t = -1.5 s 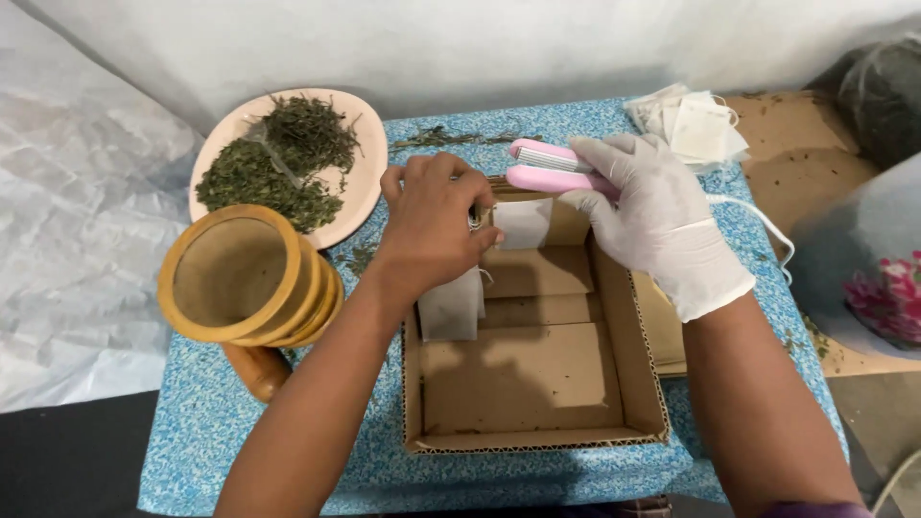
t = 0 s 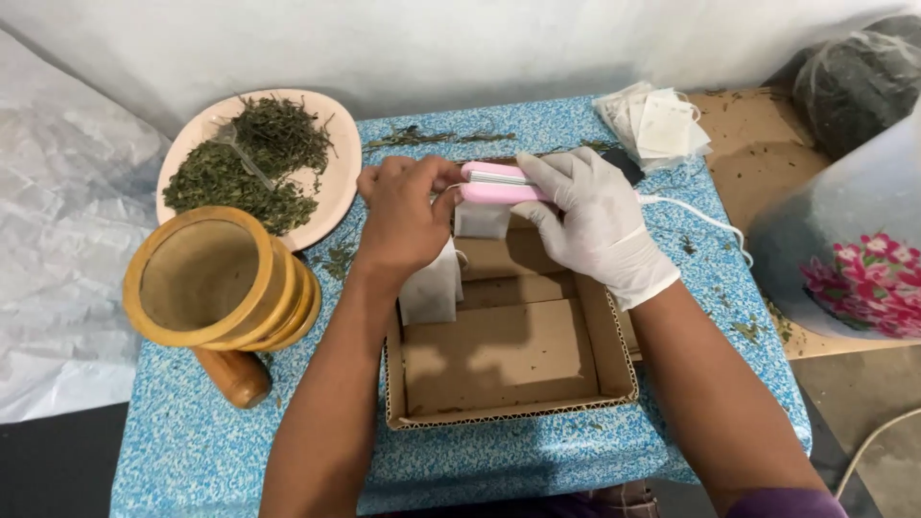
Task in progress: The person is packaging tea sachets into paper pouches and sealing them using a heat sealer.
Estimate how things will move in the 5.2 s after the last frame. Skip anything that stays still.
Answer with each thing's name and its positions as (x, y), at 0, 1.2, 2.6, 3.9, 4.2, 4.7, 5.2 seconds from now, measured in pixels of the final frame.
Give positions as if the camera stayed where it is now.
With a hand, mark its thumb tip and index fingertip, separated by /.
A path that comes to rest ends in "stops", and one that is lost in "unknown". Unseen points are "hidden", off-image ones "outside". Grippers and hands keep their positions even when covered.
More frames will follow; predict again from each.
pink heat sealer: (544, 186) (529, 174) (527, 180) (527, 178) (527, 178) (527, 184) (528, 186)
white tea sachet: (482, 214) (468, 199) (471, 207) (470, 205) (470, 206) (474, 211) (475, 213)
left hand: (462, 194)/(459, 182) (453, 196)/(445, 192) (462, 203)/(451, 201) (473, 197)/(463, 176) (473, 196)/(461, 178) (478, 204)/(464, 183) (477, 203)/(462, 183)
right hand: (512, 208)/(516, 161) (501, 198)/(503, 154) (498, 204)/(494, 158) (497, 200)/(512, 152) (496, 200)/(518, 162) (494, 206)/(523, 174) (498, 201)/(522, 180)

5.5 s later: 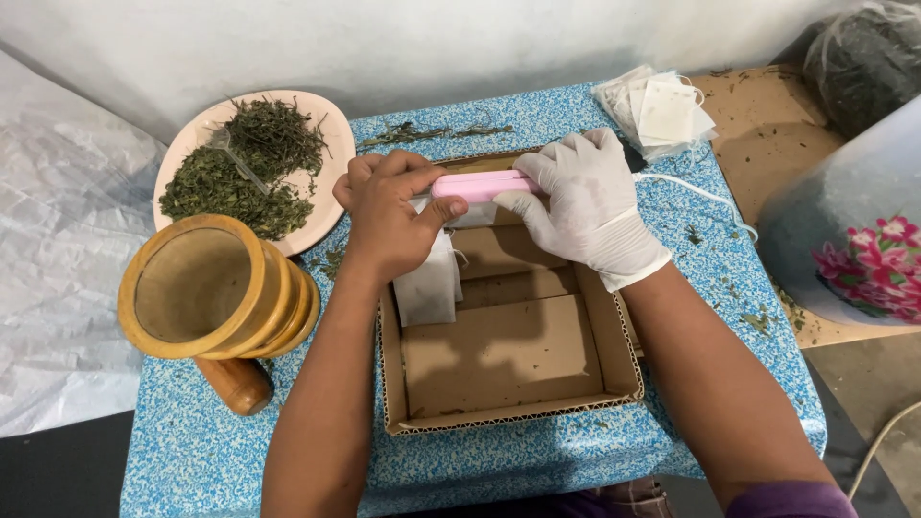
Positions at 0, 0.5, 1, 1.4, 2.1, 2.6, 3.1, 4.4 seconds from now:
pink heat sealer: (525, 183) (524, 183) (524, 185) (523, 185) (525, 183) (524, 181) (525, 182) (514, 140)
white tea sachet: (469, 210) (469, 213) (469, 212) (469, 212) (471, 211) (469, 208) (469, 207) (458, 171)
left hand: (473, 203)/(459, 184) (472, 202)/(460, 185) (470, 201)/(459, 184) (471, 201)/(459, 186) (469, 200)/(460, 185) (469, 202)/(457, 182) (468, 203)/(456, 178) (462, 159)/(447, 140)
right hand: (491, 199)/(522, 181) (492, 201)/(522, 180) (493, 202)/(520, 179) (494, 201)/(520, 179) (493, 202)/(520, 176) (493, 203)/(517, 174) (494, 208)/(516, 169) (484, 169)/(502, 131)

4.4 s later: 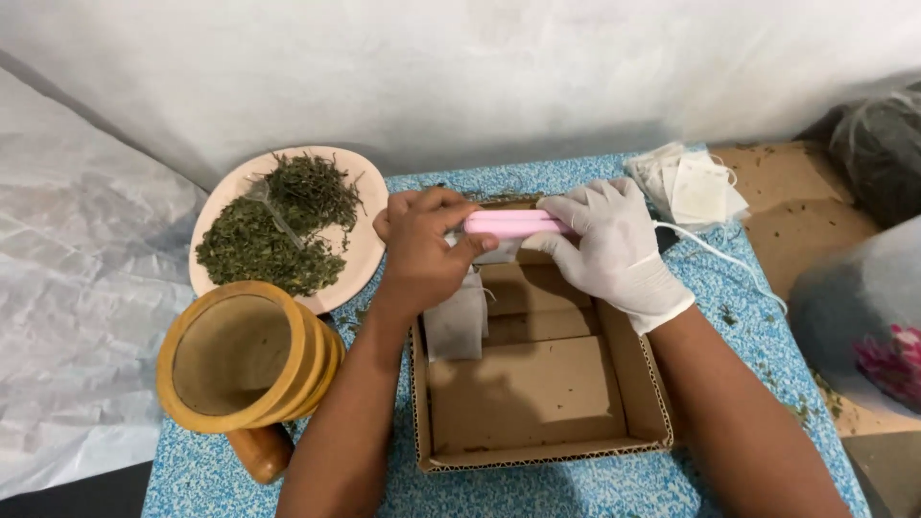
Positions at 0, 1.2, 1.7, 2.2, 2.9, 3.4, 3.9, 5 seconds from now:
white tea sachet: (495, 248) (498, 250) (501, 252) (500, 255) (500, 263) stops
left hand: (501, 238)/(486, 217) (504, 245)/(492, 221) (505, 245)/(489, 224) (503, 246)/(485, 229) (505, 259)/(487, 237) stops
right hand: (521, 247)/(541, 211) (522, 250)/(543, 217) (527, 244)/(548, 217) (523, 252)/(543, 222) (523, 260)/(541, 229) stops

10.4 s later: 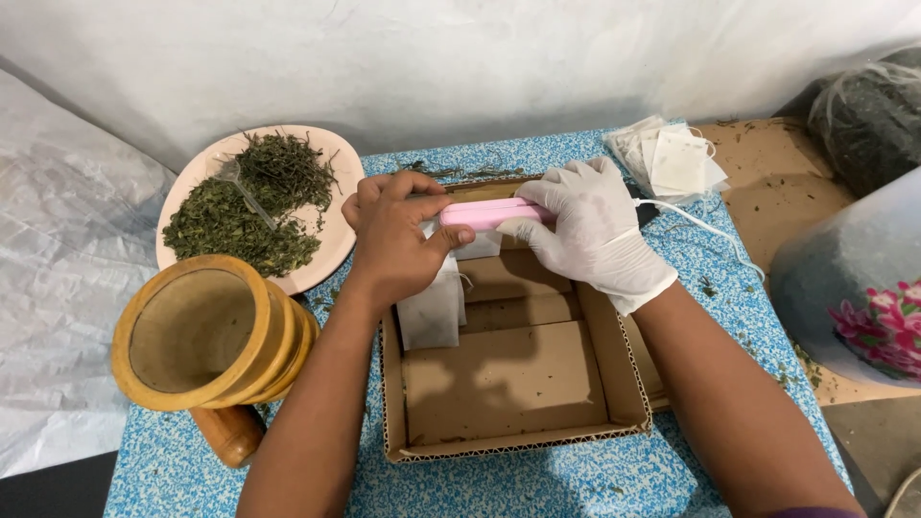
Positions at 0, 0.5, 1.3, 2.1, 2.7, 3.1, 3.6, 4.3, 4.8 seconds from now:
pink heat sealer: (532, 210) (530, 211) (547, 208) (545, 215) (559, 178) (576, 189) (713, 240) (784, 325) (791, 342)
left hand: (477, 229)/(459, 215) (477, 229)/(461, 215) (480, 226)/(459, 210) (482, 235)/(461, 224) (475, 210)/(448, 155) (475, 204)/(454, 144) (599, 238)/(597, 183) (691, 286)/(706, 256) (700, 309)/(699, 283)
right hand: (499, 228)/(522, 207) (498, 229)/(521, 210) (513, 228)/(538, 206) (506, 234)/(540, 221) (519, 208)/(540, 169) (535, 225)/(550, 164) (640, 271)/(681, 227) (705, 324)/(765, 295) (723, 325)/(777, 304)

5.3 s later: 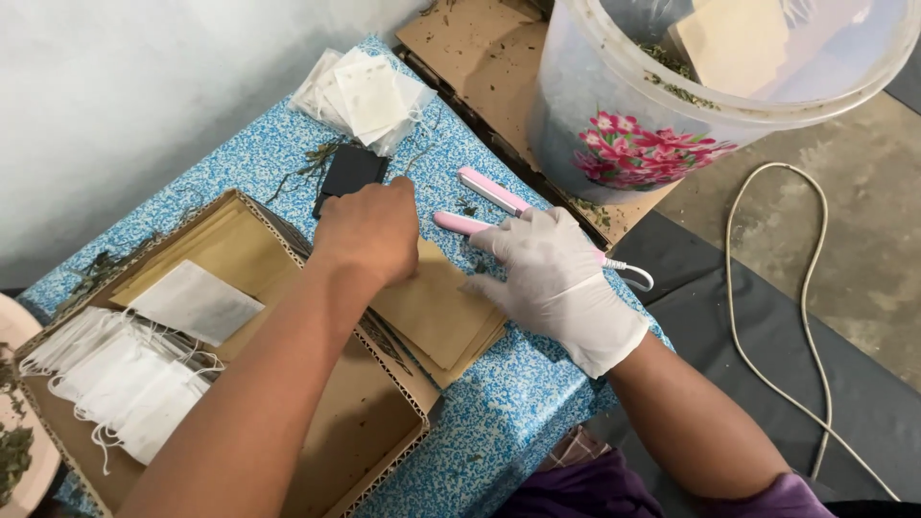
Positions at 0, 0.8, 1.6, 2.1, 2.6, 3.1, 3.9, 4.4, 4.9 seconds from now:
pink heat sealer: (530, 233) (448, 285) stops
brown paper pouch: (435, 302) (253, 269) (132, 330) (115, 353) (149, 342) (113, 343) (46, 359) (101, 342) (140, 341)
left hand: (402, 238)/(399, 211) (175, 270)/(122, 262) (253, 341)/(60, 287) (211, 346)/(2, 275) (260, 344)/(77, 288) (215, 334)/(30, 279) (11, 350)/outside (88, 364)/outside (271, 333)/(48, 287)
right hand: (466, 280)/(472, 247) (296, 217)/(268, 145) (151, 305)/(43, 251) (139, 325)/(61, 268) (150, 309)/(94, 254) (123, 307)/(122, 279) (186, 345)/(156, 317) (165, 285)/(123, 278) (143, 308)/(129, 299)

